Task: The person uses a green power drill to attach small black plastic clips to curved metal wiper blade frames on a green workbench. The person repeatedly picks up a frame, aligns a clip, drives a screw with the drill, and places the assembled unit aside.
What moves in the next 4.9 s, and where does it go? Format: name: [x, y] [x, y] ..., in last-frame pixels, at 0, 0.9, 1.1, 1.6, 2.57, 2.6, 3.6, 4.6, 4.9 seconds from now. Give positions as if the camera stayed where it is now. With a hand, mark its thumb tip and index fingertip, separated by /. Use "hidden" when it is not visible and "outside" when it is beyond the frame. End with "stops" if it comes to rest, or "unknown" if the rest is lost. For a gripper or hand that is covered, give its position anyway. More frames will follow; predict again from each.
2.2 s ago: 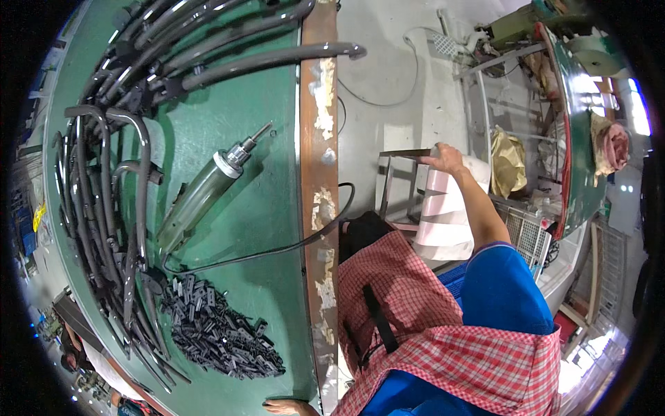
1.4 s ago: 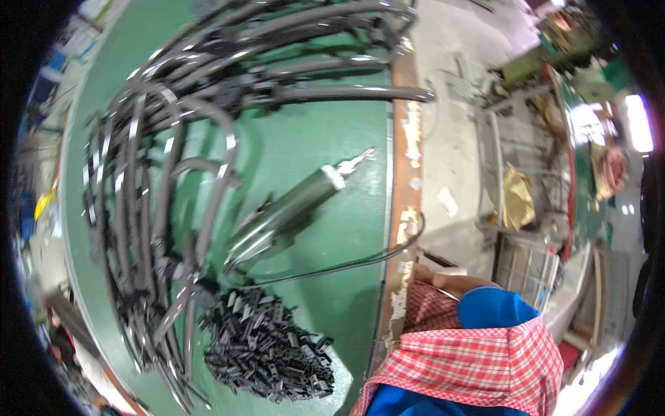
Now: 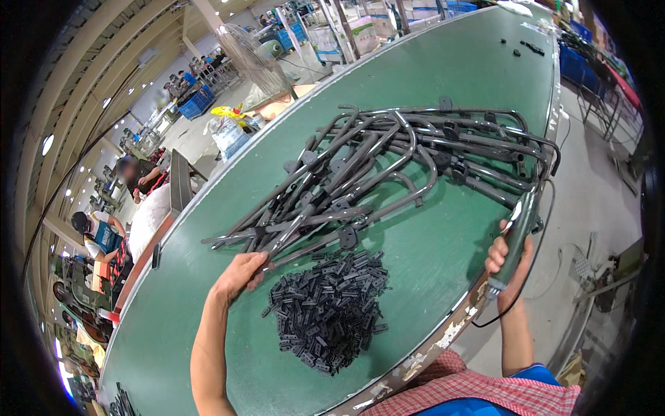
green power drill: [516, 237] [424, 311] [423, 314] [427, 316] [435, 313] [435, 313] [453, 357] [506, 322] [493, 320]
curved metal tube frame: [327, 192] [395, 331] [425, 301] stops
small black plastic clip: hidden hidden hidden hidden hidden hidden hidden [350, 313] [354, 385]
small black screw: hidden hidden hidden hidden [359, 342] [360, 342] [376, 351] [404, 369] [400, 378]
left hand: [266, 255]/[269, 271] [366, 365]/[360, 352] [349, 370]/[344, 355] [341, 315]/[334, 317] [349, 339]/[358, 334] [350, 340]/[359, 334] [365, 345]/[379, 343] [357, 315]/[347, 308] [358, 384]/[354, 373]
right hand: [528, 233]/[504, 223] [429, 315]/[403, 295] [429, 320]/[401, 301] [435, 318]/[403, 303] [488, 326]/[417, 263] [490, 326]/[418, 263] [501, 375]/[460, 308] [550, 320]/[512, 280] [536, 307]/[492, 281]

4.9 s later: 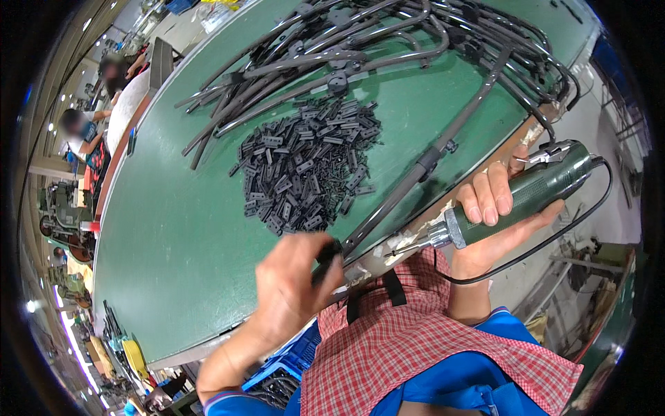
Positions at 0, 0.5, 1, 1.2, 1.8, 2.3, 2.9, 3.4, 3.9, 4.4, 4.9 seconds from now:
green power drill: [516, 198] [495, 199] [436, 176] [439, 176] [322, 242] [375, 165] [467, 195] [481, 250] [478, 223] [475, 196] [470, 170]
curved metal tube frame: [426, 166] [422, 168] [385, 205] [387, 206] [438, 134] [354, 234] [461, 187] stops
small black plastic clip: [326, 258] [330, 232] [335, 246] [342, 250] [350, 248] [348, 243] hidden hidden hidden hidden hidden
small black screw: [389, 255] [373, 263] [358, 259] [352, 261] hidden hidden hidden hidden hidden hidden hidden
left hand: [332, 258]/[328, 240] [333, 235]/[325, 221] [342, 245]/[332, 236] [350, 252]/[337, 242] [353, 252]/[342, 244] [355, 248]/[342, 242] [341, 190]/[340, 174] [299, 201]/[291, 193] [299, 205]/[296, 195] [312, 229]/[321, 219] [324, 206]/[333, 195]
right hand: [564, 204]/[522, 139] [547, 200]/[492, 141] [470, 161]/[415, 147] [484, 164]/[418, 140] [307, 282]/[282, 208] [440, 181]/[314, 168] [485, 216]/[420, 200] [465, 292]/[399, 315] [451, 263]/[388, 246] [417, 231]/[359, 175] [520, 200]/[437, 104]

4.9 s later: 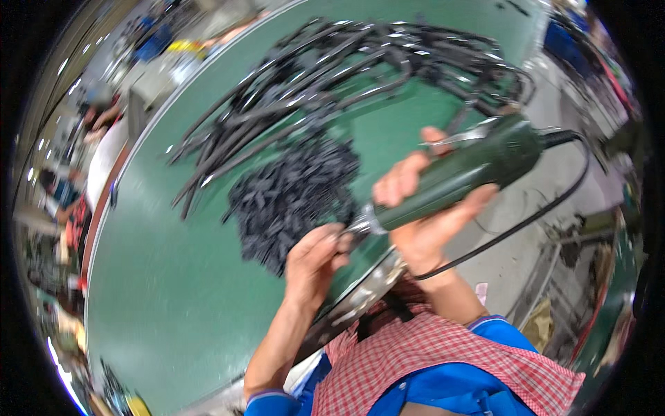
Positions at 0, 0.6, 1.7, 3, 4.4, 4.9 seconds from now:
green power drill: [457, 175] [455, 179] [336, 251] [458, 178] [434, 195] [448, 196]
curved metal tube frame: [457, 123] [457, 123] [391, 170] [154, 284] stops
curved metal tube frame: [265, 110] [265, 110] [265, 110] [265, 110] [402, 193] [365, 239]
small black screw: [341, 235] [351, 251] hidden hidden hidden hidden
left hand: [330, 236]/[335, 225] [347, 255]/[356, 240] [354, 276]/[347, 259] [164, 319]/[156, 330] [355, 255]/[349, 246] [329, 219]/[326, 207]
right hand: [501, 187]/[422, 129] [508, 171]/[440, 127] [352, 272]/[299, 237] [479, 161]/[443, 158] [457, 181]/[399, 177] [472, 183]/[418, 177]

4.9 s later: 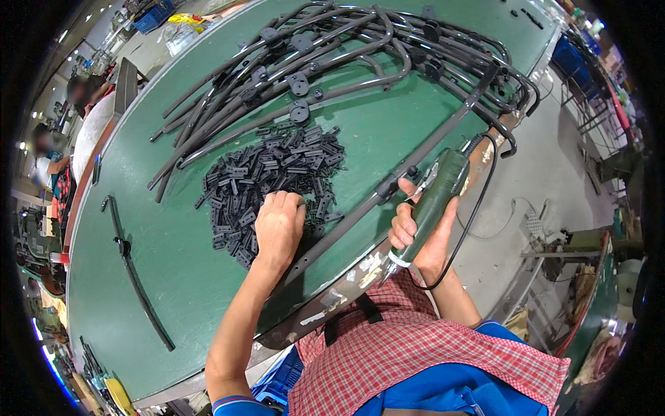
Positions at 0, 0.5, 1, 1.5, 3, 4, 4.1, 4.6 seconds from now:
green power drill: [431, 206] [458, 203] [426, 166] [430, 176] [435, 176] [384, 206] [384, 206] [344, 280]
curved metal tube frame: [390, 185] [390, 185] [390, 185] [390, 185] [390, 185] [332, 242] [334, 240] [362, 205]
small black plastic clip: hidden hidden hidden hidden hidden [302, 273] [305, 274] [316, 269]
small black screw: hidden hidden [289, 203] [307, 219] [328, 247] [322, 302] [324, 301] [257, 280]
left hand: [301, 212]/[300, 199] [301, 208]/[296, 205] [292, 203]/[281, 212] [299, 209]/[299, 189] [268, 197]/[294, 200] [302, 279]/[293, 268] [309, 279]/[298, 271] [314, 278]/[302, 268]
right hand: [459, 196]/[401, 180] [493, 198]/[432, 171] [486, 167]/[397, 117] [495, 218]/[411, 103] [486, 171]/[424, 131] [417, 187]/[358, 177] [417, 186]/[358, 178] [394, 339]/[299, 211]

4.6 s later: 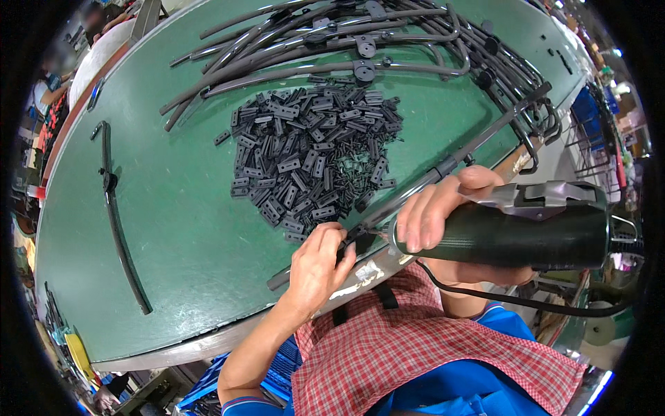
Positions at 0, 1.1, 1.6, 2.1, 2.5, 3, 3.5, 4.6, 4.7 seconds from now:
green power drill: [504, 231] [482, 194] [514, 174] [521, 194] [526, 197] [515, 215] [439, 226] [477, 176] [478, 175]
curved metal tube frame: [110, 203] [110, 203] [110, 203] [110, 203] [110, 203] [110, 203] [110, 203] [118, 183] [117, 185]
curved metal tube frame: [431, 177] [466, 161] [466, 161] [466, 161] [466, 161] [433, 177] [361, 224] [108, 203] [108, 203]
small black plastic clip: [351, 238] [345, 236] hidden hidden hidden [338, 241] [347, 236] hidden hidden
small black screw: hidden hidden [364, 227] [365, 232] [378, 237] [373, 249] hidden hidden hidden
left hand: [351, 247]/[342, 234] [339, 180]/[341, 169] [357, 227]/[363, 214] [366, 238]/[381, 196] [367, 244]/[389, 211] [337, 256]/[335, 232] [341, 253]/[339, 229] [124, 256]/[120, 246] [122, 257]/[117, 248]
right hand: [529, 291]/[466, 153] [516, 192]/[460, 163] [558, 198]/[506, 117] [565, 226]/[520, 131] [570, 223]/[522, 125] [547, 252]/[495, 148] [463, 274]/[371, 169] [499, 173]/[471, 158] [498, 174]/[471, 159]

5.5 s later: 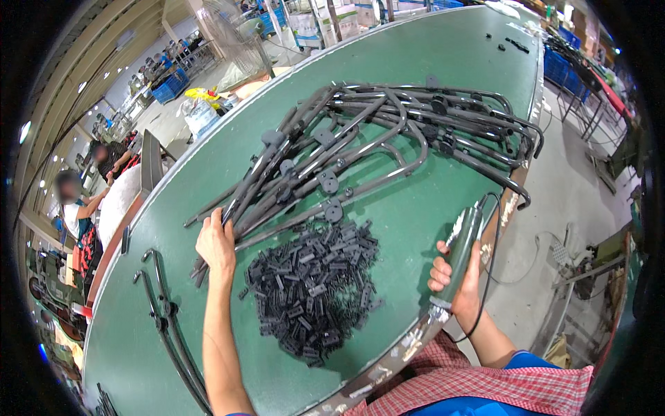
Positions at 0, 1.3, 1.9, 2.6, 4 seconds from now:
green power drill: [459, 255] [437, 292] [482, 290] [484, 280] [460, 288]
curved metal tube frame: [272, 156] [412, 297] [412, 297] [412, 297] [396, 303]
small black screw: hidden hidden [360, 323] [378, 334] hidden
left hand: [228, 221]/[219, 209] [352, 308]/[351, 299] [355, 323]/[357, 319] [370, 335]/[379, 328] [347, 357]/[335, 350]
right hand: [478, 240]/[442, 245] [463, 279]/[403, 275] [530, 301]/[460, 238] [537, 278]/[483, 229] [507, 269]/[444, 248]

